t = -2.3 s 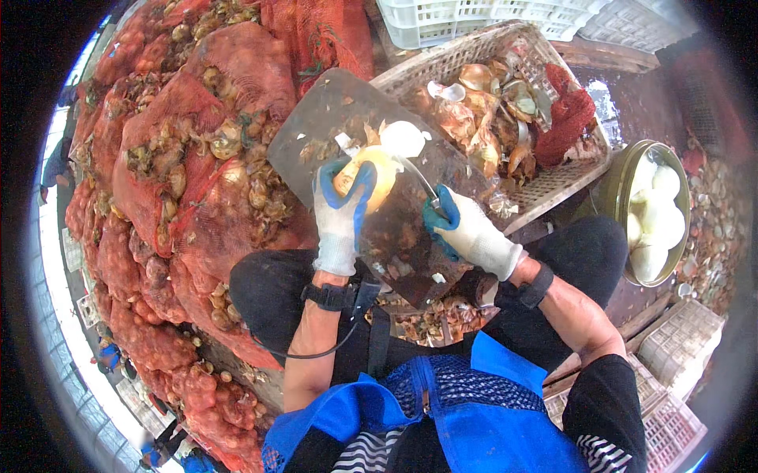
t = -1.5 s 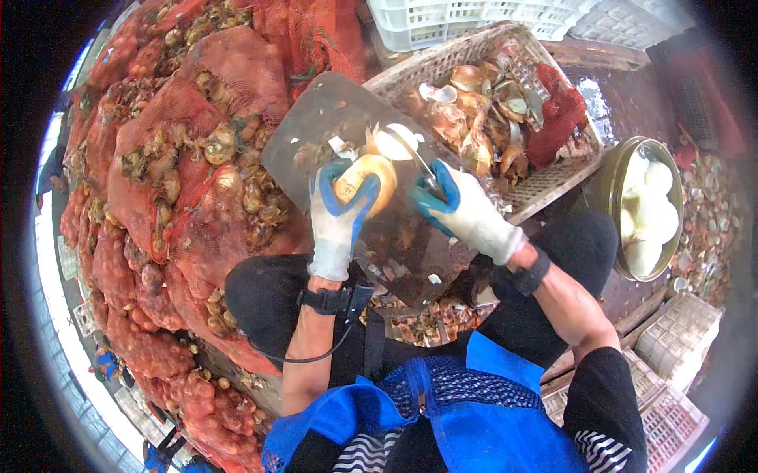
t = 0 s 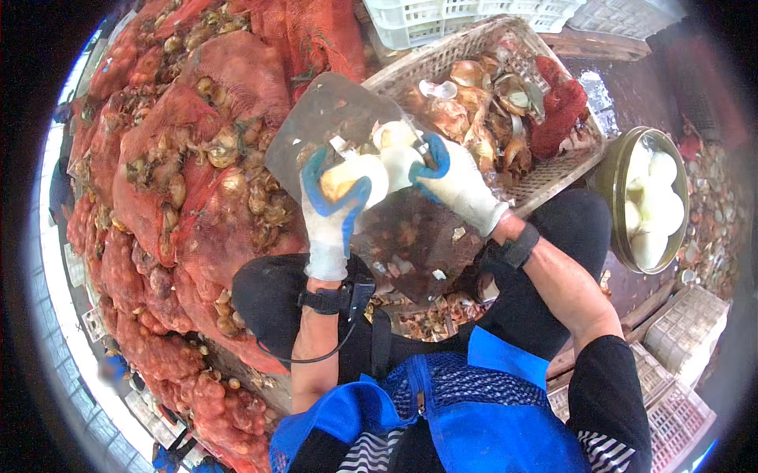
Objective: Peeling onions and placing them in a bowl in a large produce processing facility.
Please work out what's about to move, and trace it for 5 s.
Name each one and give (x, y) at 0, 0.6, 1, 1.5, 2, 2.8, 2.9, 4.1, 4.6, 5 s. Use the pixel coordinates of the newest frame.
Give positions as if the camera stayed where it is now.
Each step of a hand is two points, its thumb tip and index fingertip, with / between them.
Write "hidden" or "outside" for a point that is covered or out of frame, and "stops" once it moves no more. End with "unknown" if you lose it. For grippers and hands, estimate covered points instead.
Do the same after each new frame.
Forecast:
large onion: (355, 182) (374, 186) (390, 195) (394, 196) (386, 176) (376, 171) (372, 172) (366, 166) stops
paring knife: (420, 144) (453, 136) (421, 156) (440, 152) (432, 149) (401, 163) (400, 168) (409, 203) (422, 183) (413, 180)
left hand: (369, 183)/(325, 153) (357, 194)/(352, 136) (376, 205)/(364, 139) (373, 202)/(374, 137) (406, 177)/(367, 143) (368, 151)/(343, 142) (364, 152)/(341, 143) (340, 144)/(341, 144) (340, 145)/(339, 140) (342, 142)/(348, 140)
right hand: (413, 168)/(418, 154) (437, 158)/(441, 126) (426, 196)/(421, 179) (436, 186)/(431, 172) (427, 177)/(430, 159) (418, 189)/(420, 161) (417, 196)/(418, 168) (435, 222)/(425, 193) (432, 218)/(430, 192) (430, 216)/(428, 189)

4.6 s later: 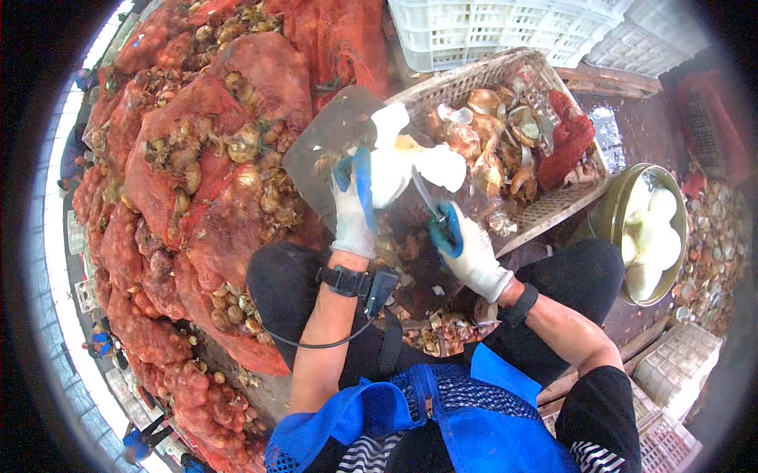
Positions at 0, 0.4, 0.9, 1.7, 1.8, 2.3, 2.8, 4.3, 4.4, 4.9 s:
large onion: (381, 177) (376, 178) (379, 179) (389, 178) (389, 178) (392, 182) (391, 183) (395, 187) stops
paring knife: (429, 201) (421, 198) (423, 203) (440, 187) (442, 188) (442, 189) (443, 191) (453, 197) (450, 196) (447, 192)
left hand: (356, 157)/(354, 152) (358, 155)/(363, 153) (366, 155)/(365, 152) (372, 159)/(362, 153) (374, 159)/(362, 151) (383, 165)/(360, 146) (390, 171)/(371, 142) (401, 192)/(376, 141) (400, 194)/(375, 141) (404, 198)/(383, 140)
right hand: (435, 235)/(436, 211) (434, 233)/(434, 207) (431, 234)/(432, 210) (438, 215)/(435, 212) (441, 215)/(438, 215) (441, 210)/(437, 216) (444, 216)/(444, 222) (458, 225)/(457, 222) (454, 224)/(455, 221) (450, 216)/(448, 213)

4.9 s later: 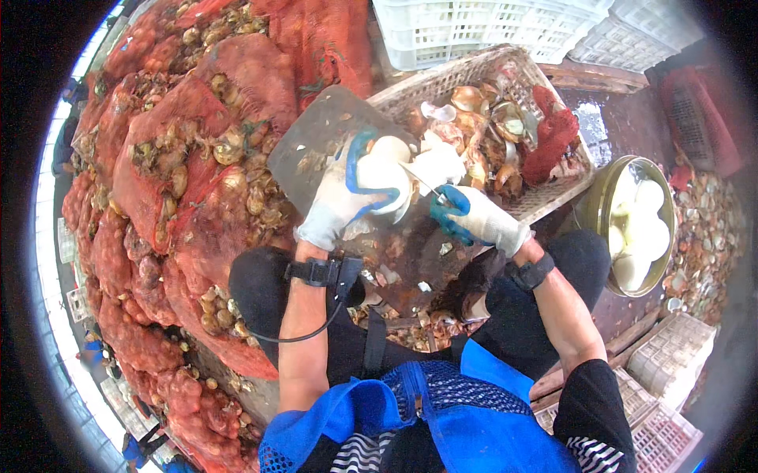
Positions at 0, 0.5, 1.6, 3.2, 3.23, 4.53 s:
large onion: (381, 184) (382, 174) (385, 170) (365, 191) (376, 185) (383, 207)
paring knife: (430, 188) (423, 184) (422, 169) (407, 169) (415, 165) (453, 151)
left hand: (388, 195)/(366, 138) (403, 192)/(366, 150) (389, 193)/(369, 138) (392, 212)/(369, 152) (389, 215)/(365, 156) (321, 178)/(386, 184)
right hand: (434, 211)/(432, 209) (428, 208)/(424, 210) (424, 199)/(416, 188) (437, 180)/(423, 172) (428, 180)/(416, 174) (439, 175)/(434, 149)

